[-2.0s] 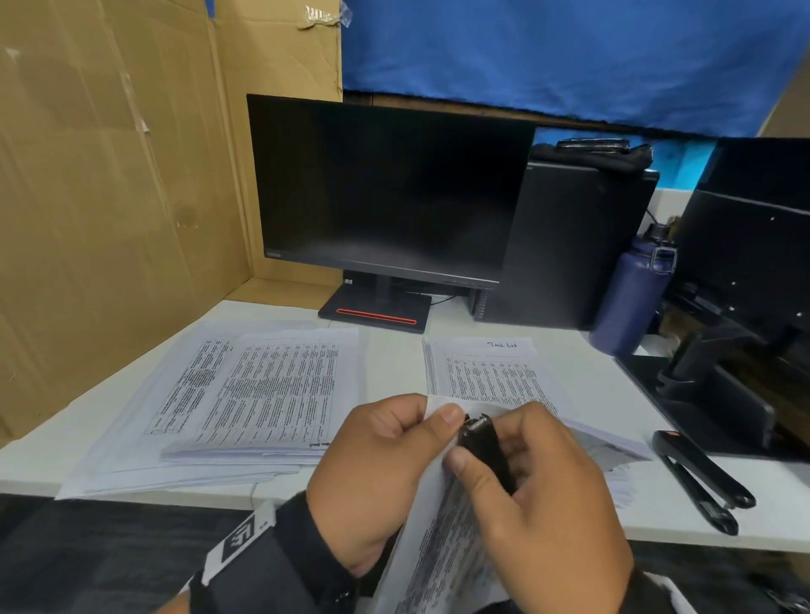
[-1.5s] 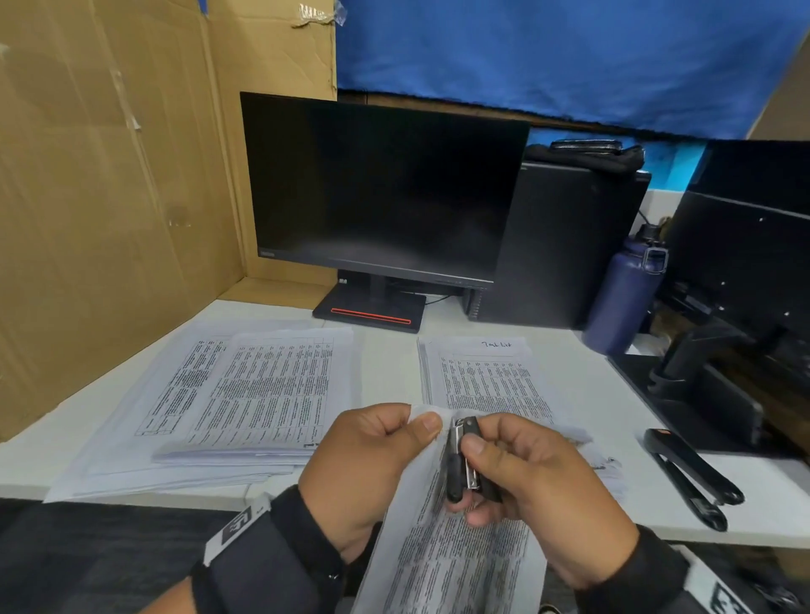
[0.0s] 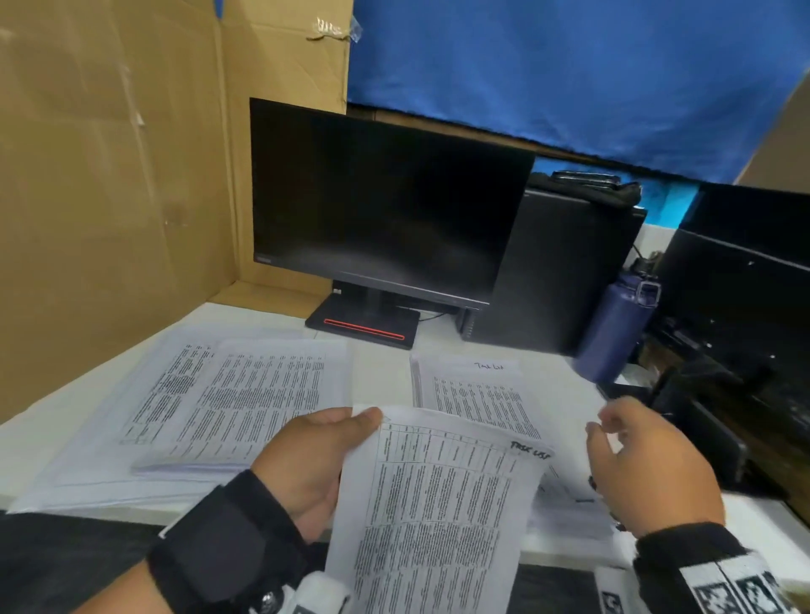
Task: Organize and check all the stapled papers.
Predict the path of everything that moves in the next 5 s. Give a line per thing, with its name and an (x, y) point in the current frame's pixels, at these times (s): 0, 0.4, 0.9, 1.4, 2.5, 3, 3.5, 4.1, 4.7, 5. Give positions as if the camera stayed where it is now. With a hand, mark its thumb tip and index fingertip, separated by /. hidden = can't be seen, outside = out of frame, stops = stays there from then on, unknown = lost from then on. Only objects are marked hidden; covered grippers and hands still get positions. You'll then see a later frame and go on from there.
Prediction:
printed papers marked Task List: (433, 532) (412, 537) (396, 545) (413, 539) hidden hidden (369, 396) (504, 333) (485, 384) (480, 383)
left hand: (378, 416)/(389, 427) (407, 426)/(419, 432) (415, 424)/(418, 434) (403, 408)/(408, 425) unknown
right hand: (591, 428)/(595, 416) (424, 446)/(421, 440) (421, 435)/(429, 456) (422, 427)/(419, 424) unknown

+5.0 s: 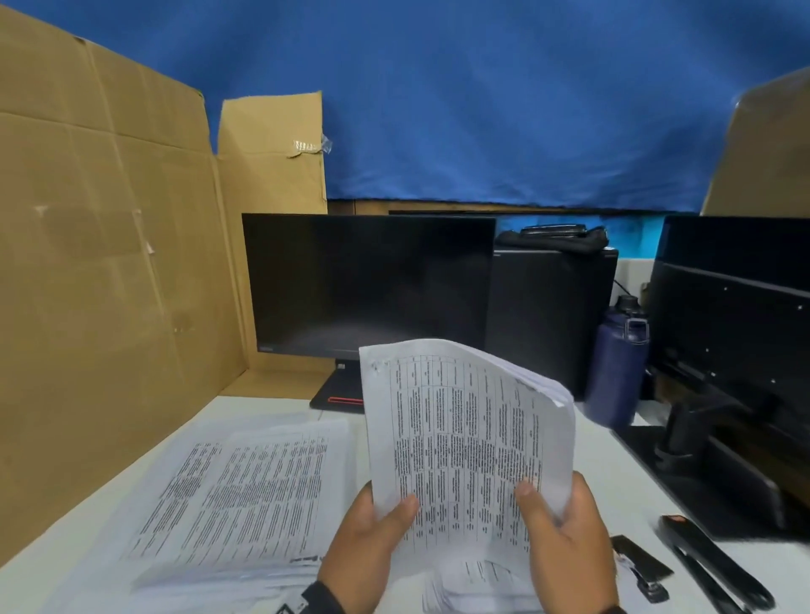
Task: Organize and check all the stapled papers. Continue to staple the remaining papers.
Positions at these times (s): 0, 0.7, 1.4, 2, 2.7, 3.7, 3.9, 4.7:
printed papers marked Task List: (466, 453) (462, 452) (451, 471) (444, 461) (439, 443) (433, 512) (502, 583) outside
black stapler: (713, 563) (713, 563) (713, 563) (713, 563) (713, 563) (747, 484) (739, 453) (621, 498)
left hand: (428, 496)/(415, 470) (372, 474)/(385, 475) (374, 473)/(376, 470) (371, 476)/(377, 461) (368, 467)/(382, 468) (352, 497)/(376, 501) (403, 544)/(389, 576) (444, 603)/outside
right hand: (525, 480)/(530, 478) (524, 469)/(514, 469) (512, 481)/(521, 437) (502, 439)/(516, 465) (494, 470)/(485, 452) (764, 438)/(738, 457) (763, 399)/(693, 387) (693, 454)/(589, 454)

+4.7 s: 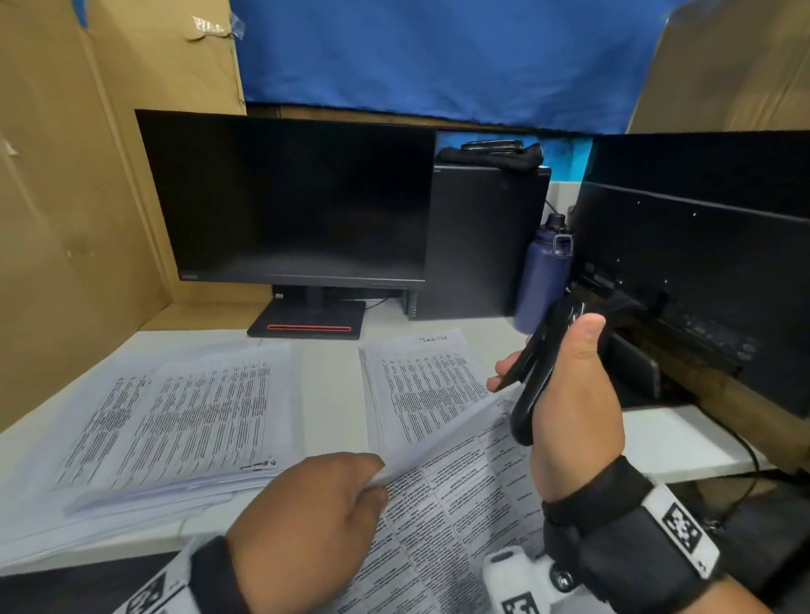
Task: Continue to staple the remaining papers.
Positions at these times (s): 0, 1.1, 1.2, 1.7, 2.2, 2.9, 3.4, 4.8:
printed papers marked Task List: (443, 513) (304, 373) (315, 373) (453, 391) (442, 378) (438, 385) stops
printed papers with handwritten corner note: (196, 424) (196, 424) (196, 424) (196, 424) (196, 424) (196, 424) (195, 416) (345, 438)
small black staple remover: (555, 434) (555, 434) (555, 434) (555, 434) (555, 434) (567, 422) (503, 408) (511, 404)
black stapler: (544, 365) (594, 415) (592, 417) (599, 412) (609, 421) (587, 420) (556, 419) (556, 419)
left hand: (391, 474)/(367, 504) (249, 388)/(264, 383) (262, 396)/(279, 390) (418, 410)/(403, 404) (393, 404)/(383, 394) (398, 394)/(376, 366) (146, 440)/(111, 430) (292, 367)/(317, 362)
right hand: (605, 317)/(519, 338) (583, 412)/(601, 433) (578, 412)/(595, 440) (585, 417)/(596, 431) (589, 413)/(612, 412) (564, 419)/(568, 420) (504, 432)/(499, 405) (456, 427)/(447, 415)

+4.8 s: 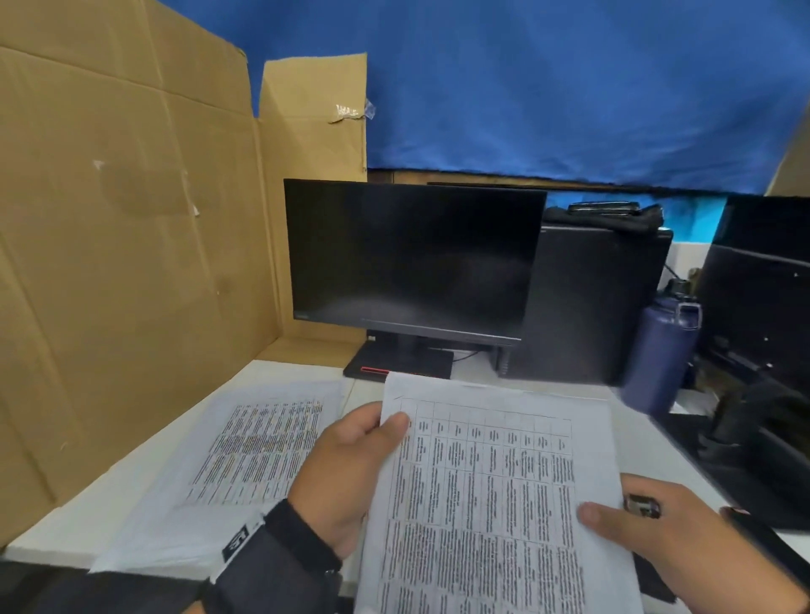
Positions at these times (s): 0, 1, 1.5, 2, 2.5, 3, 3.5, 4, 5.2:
printed papers with handwritten corner note: (487, 532) outside outside outside outside outside outside outside outside
small black staple remover: (643, 506) (517, 555) (532, 549) (538, 558) (531, 559) (507, 566) (527, 553) (504, 569) (540, 525)
left hand: (402, 424)/(427, 423) (473, 499)/(486, 507) (495, 515)/(498, 508) (501, 510)/(493, 468) (503, 521)/(500, 477) (490, 526)/(501, 489) (490, 503)/(502, 526) (481, 511)/(498, 537) (465, 516)/(478, 528)
right hand: (573, 521)/(561, 503) (475, 578)/(507, 537) (491, 564)/(518, 536) (496, 565)/(527, 540) (486, 566)/(525, 548) (472, 568)/(511, 542) (486, 563)/(514, 550) (481, 557)/(503, 541) (506, 523)/(517, 509)

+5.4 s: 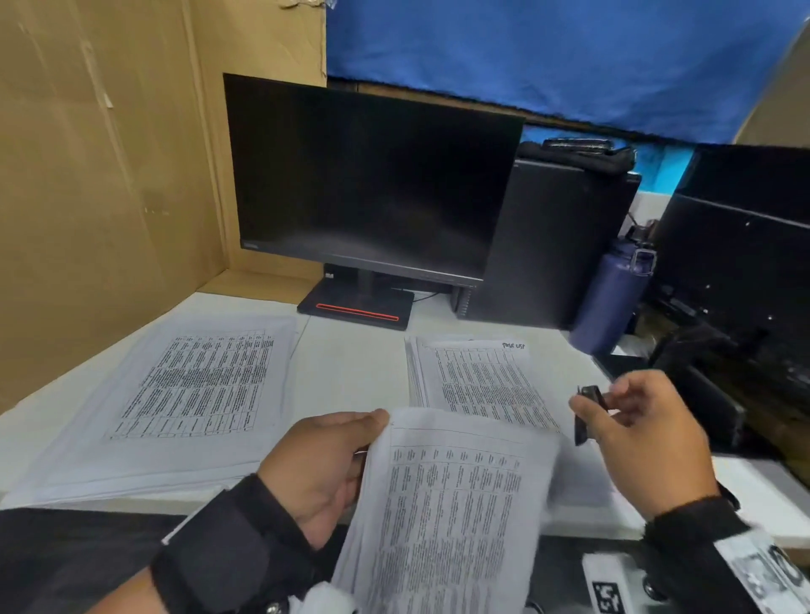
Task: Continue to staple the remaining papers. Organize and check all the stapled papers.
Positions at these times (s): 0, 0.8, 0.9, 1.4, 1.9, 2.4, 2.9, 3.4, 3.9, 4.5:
printed papers with handwritten corner note: (445, 525) (432, 545) (446, 557) (428, 568) (433, 563) (433, 579) (377, 416) (349, 363) (365, 339) (477, 301)
small black staple remover: (587, 411) (632, 477) stops
left hand: (387, 420)/(400, 435) (423, 436)/(438, 453) (435, 445)/(445, 462) (456, 455)/(461, 464) (452, 452)/(447, 473) (453, 463)/(444, 491) (281, 288)/(294, 297) (202, 260)/(214, 258) (218, 230)/(235, 228) (400, 292)/(418, 270)
right hand: (573, 400)/(604, 400) (434, 446)/(455, 481) (436, 435)/(444, 482) (454, 490)/(454, 497) (463, 460)/(469, 480) (452, 477)/(464, 486) (428, 562)/(417, 554) (421, 609)/outside (497, 485)/(520, 481) (534, 305)/(547, 295)

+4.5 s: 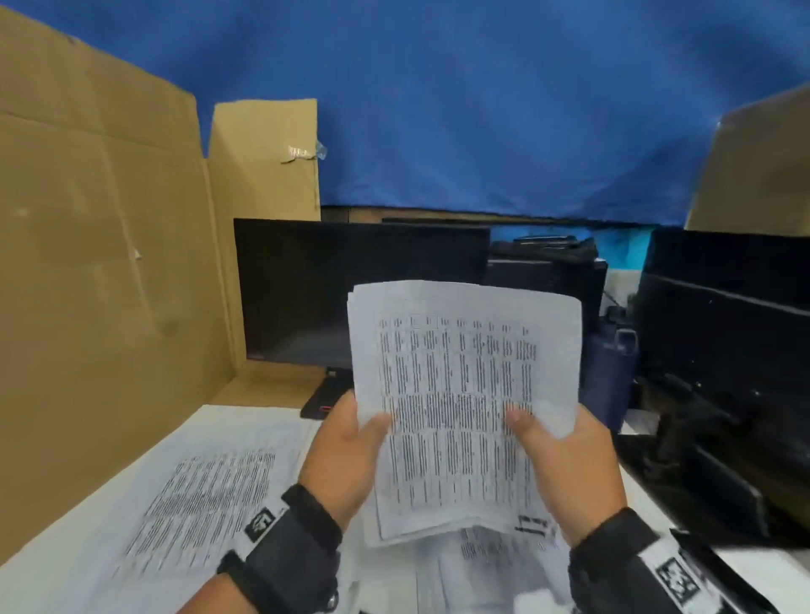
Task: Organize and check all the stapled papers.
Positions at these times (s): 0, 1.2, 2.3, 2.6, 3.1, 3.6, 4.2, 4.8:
printed papers with handwritten corner note: (458, 411) (428, 445) (421, 463) (426, 463) (410, 480) (446, 397) (434, 461) (437, 464)
left hand: (386, 408)/(402, 385) (362, 460)/(368, 435) (363, 482)/(358, 479) (360, 492)/(374, 489) (353, 460)/(364, 479) (332, 450)/(303, 406) (328, 445)/(354, 467) (350, 442)/(366, 420)
right hand: (512, 411)/(520, 402) (493, 446)/(486, 429) (471, 484)/(463, 462) (469, 482)/(464, 466) (449, 392)/(456, 325) (560, 338)/(551, 342) (503, 440)/(574, 365) (493, 437)/(496, 417)

